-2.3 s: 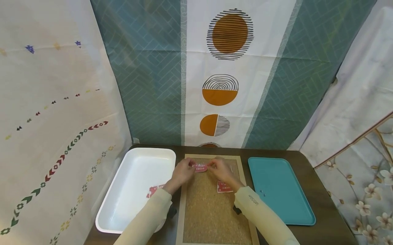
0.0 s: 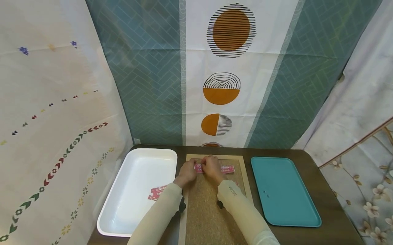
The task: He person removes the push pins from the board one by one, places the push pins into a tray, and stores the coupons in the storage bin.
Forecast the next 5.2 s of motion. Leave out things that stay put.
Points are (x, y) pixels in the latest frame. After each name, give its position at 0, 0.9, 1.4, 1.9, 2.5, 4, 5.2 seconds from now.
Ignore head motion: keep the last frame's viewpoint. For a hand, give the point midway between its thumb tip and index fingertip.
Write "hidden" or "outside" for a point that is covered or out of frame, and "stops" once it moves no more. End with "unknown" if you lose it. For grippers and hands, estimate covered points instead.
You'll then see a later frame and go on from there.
small push pin: (201, 164) (202, 164) (201, 164) (200, 165) (203, 165) (212, 165) (224, 168)
left hand: (194, 166) (194, 167) (193, 167) (193, 167) (193, 166) (191, 166) (184, 162)
right hand: (200, 165) (200, 166) (199, 165) (200, 167) (201, 165) (212, 167) (223, 170)

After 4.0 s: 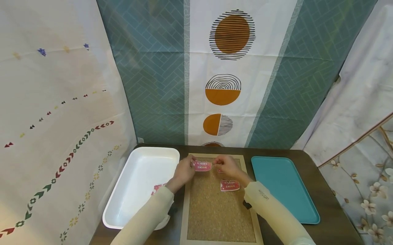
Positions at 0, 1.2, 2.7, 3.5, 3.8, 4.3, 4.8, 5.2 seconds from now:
pink coupon: (202, 166) (196, 162) (179, 167) (168, 174) (164, 177) (162, 184) (161, 187) (162, 188)
small push pin: (213, 163) (225, 166) (245, 170) (257, 175) (260, 178) (263, 182) (266, 186) (266, 189)
left hand: (193, 163) (186, 160) (170, 166) (157, 172) (153, 176) (151, 181) (151, 185) (151, 186)
right hand: (213, 165) (224, 168) (244, 171) (256, 175) (259, 177) (262, 182) (265, 186) (265, 189)

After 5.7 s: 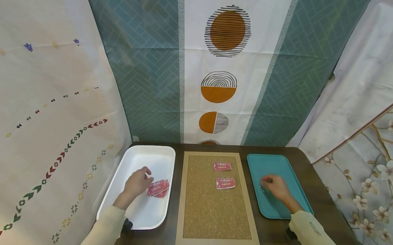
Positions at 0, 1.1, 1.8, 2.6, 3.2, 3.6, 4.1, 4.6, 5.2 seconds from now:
left hand: (149, 178) (176, 167) (193, 168) (204, 173) (211, 175) (213, 178) (217, 180) stops
right hand: (260, 182) (242, 176) (233, 175) (228, 175) (226, 177) (224, 179) stops

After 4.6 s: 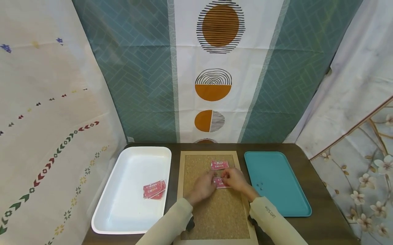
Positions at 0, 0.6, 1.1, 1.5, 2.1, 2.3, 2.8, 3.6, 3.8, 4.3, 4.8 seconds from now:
pink coupon: (221, 183) (221, 183) (221, 183) (221, 183) (221, 184) (221, 184) (221, 183) (219, 181) (218, 181) (217, 178) (213, 177)
small push pin: (222, 178) (222, 178) (222, 178) (222, 178) (222, 178) (222, 179) (222, 178) (222, 176) (223, 176) (228, 177) (232, 178)
left hand: (215, 180) (216, 181) (215, 182) (216, 182) (216, 182) (216, 182) (214, 181) (211, 179) (210, 177) (208, 175) (205, 174)
right hand: (221, 179) (221, 180) (221, 180) (221, 180) (221, 180) (220, 180) (220, 180) (220, 178) (222, 177) (228, 178) (232, 178)

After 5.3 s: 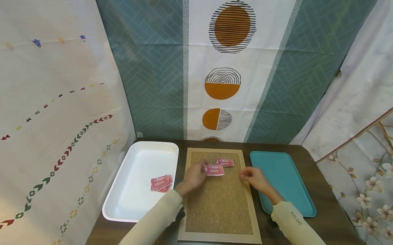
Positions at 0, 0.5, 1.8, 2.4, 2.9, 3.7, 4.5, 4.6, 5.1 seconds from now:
pink coupon: (214, 170) (211, 165) (200, 161) (192, 160) (178, 161) (164, 171) (163, 177) stops
small push pin: (241, 176) (245, 176) (254, 176) (259, 177) (262, 179) (263, 182) (262, 182) (262, 183) hidden
left hand: (206, 168) (202, 164) (192, 160) (183, 159) (169, 161) (154, 172) (152, 177) (153, 176) (165, 164)
right hand: (240, 177) (244, 177) (252, 175) (257, 177) (260, 179) (262, 182) (261, 181) (261, 179) (252, 173)

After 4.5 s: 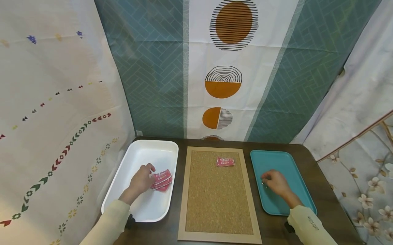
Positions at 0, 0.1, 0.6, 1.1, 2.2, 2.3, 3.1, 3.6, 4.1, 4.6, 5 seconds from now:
left hand: (152, 176) (152, 175) (165, 164) (180, 157) (198, 158) (200, 158) (209, 160) (212, 161) (216, 159) stops
right hand: (261, 180) (261, 179) (252, 172) (243, 167) (233, 164) (232, 163) (228, 161) (225, 159) stops

